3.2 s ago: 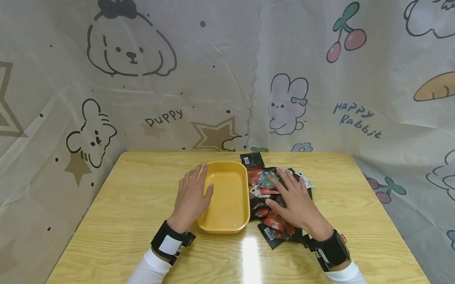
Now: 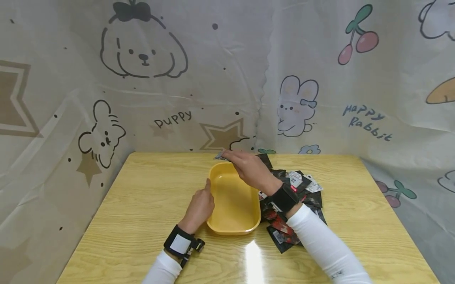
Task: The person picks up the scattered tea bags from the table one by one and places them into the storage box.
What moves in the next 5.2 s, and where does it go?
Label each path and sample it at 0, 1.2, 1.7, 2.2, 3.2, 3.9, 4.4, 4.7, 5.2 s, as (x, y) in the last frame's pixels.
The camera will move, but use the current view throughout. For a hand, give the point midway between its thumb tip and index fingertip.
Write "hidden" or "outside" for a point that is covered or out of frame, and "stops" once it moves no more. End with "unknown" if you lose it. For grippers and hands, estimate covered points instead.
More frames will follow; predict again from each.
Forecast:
green-label tea bag: (221, 156) (228, 186) (228, 186) (228, 186) (228, 186) hidden hidden hidden hidden
white-label tea bag: (294, 179) (294, 179) (294, 179) (308, 184) (228, 152) (229, 185) stops
right hand: (223, 157) (284, 182) (286, 182) (297, 175) (228, 153) (225, 167) (263, 161) (287, 168) (279, 201)

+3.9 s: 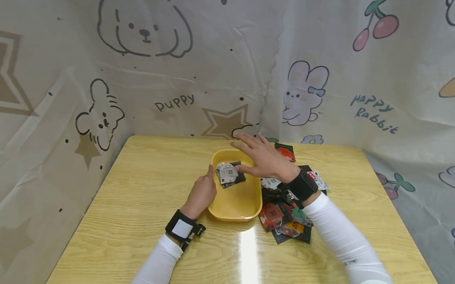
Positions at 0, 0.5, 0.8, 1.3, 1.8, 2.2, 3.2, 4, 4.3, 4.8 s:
black tea bag with barcode: (297, 189) (297, 189) (297, 189) (297, 189) (289, 187) (291, 184) (250, 139) (234, 177) stops
white-label tea bag: (319, 181) (319, 181) (319, 181) (319, 181) (319, 181) (319, 181) (319, 181) (319, 181) (327, 182) (335, 182)
right hand: (229, 156) (268, 150) (291, 158) (281, 191) (282, 184) (287, 181) (253, 139) (269, 155) (304, 156) (318, 180)

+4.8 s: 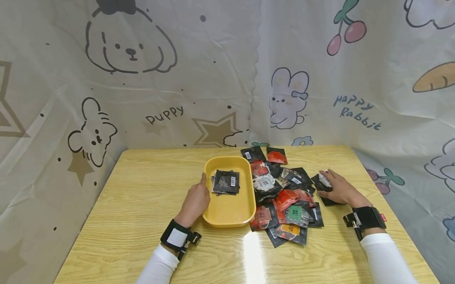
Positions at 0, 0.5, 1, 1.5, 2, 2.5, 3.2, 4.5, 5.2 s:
white-label tea bag: (324, 181) (318, 181) (317, 162) (253, 137) (228, 157) (234, 177) stops
black tea bag with barcode: (328, 197) (328, 197) (328, 197) (328, 197) (328, 197) (328, 197) (331, 190) (272, 147) (229, 161)
right hand: (310, 180) (310, 178) (308, 160) (252, 140) (222, 160) (250, 161) (314, 184) (269, 148) (222, 162)

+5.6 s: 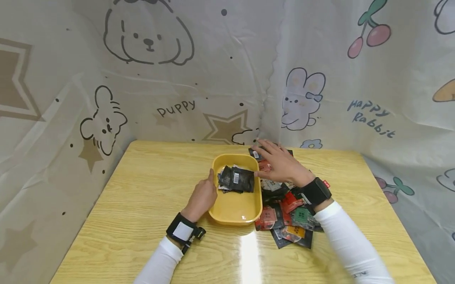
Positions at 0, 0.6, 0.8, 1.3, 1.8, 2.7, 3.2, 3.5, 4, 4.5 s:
black tea bag with pale red label: hidden hidden hidden (306, 196) (305, 190) (242, 151) (236, 176) stops
right hand: (248, 160) (289, 174) (289, 192) (290, 194) (295, 189) (237, 153) (230, 171) (256, 161) (289, 171) (291, 180)

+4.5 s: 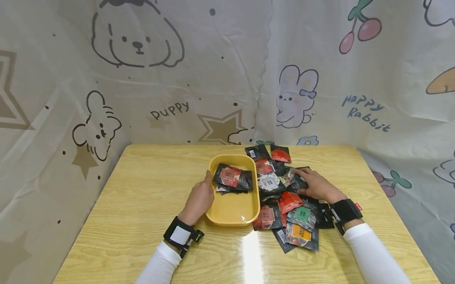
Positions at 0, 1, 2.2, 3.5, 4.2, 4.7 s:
green-label tea bag: (301, 181) (295, 166) (217, 174) stops
bright red and black tea bag: (281, 154) (281, 154) hidden (279, 155) (244, 144) (238, 175)
right hand: (288, 179) (289, 157) (244, 157) (272, 154) (243, 147) (232, 171)

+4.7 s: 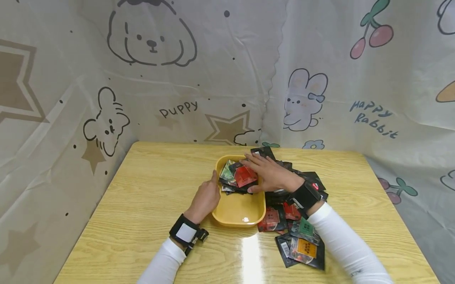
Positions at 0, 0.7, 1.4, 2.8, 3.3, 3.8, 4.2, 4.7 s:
white-label tea bag: (275, 184) (275, 184) (280, 183) (252, 148) (239, 168) stops
right hand: (239, 171) (265, 175) (270, 186) (252, 152) (233, 171) (262, 165) (290, 175) (284, 184)

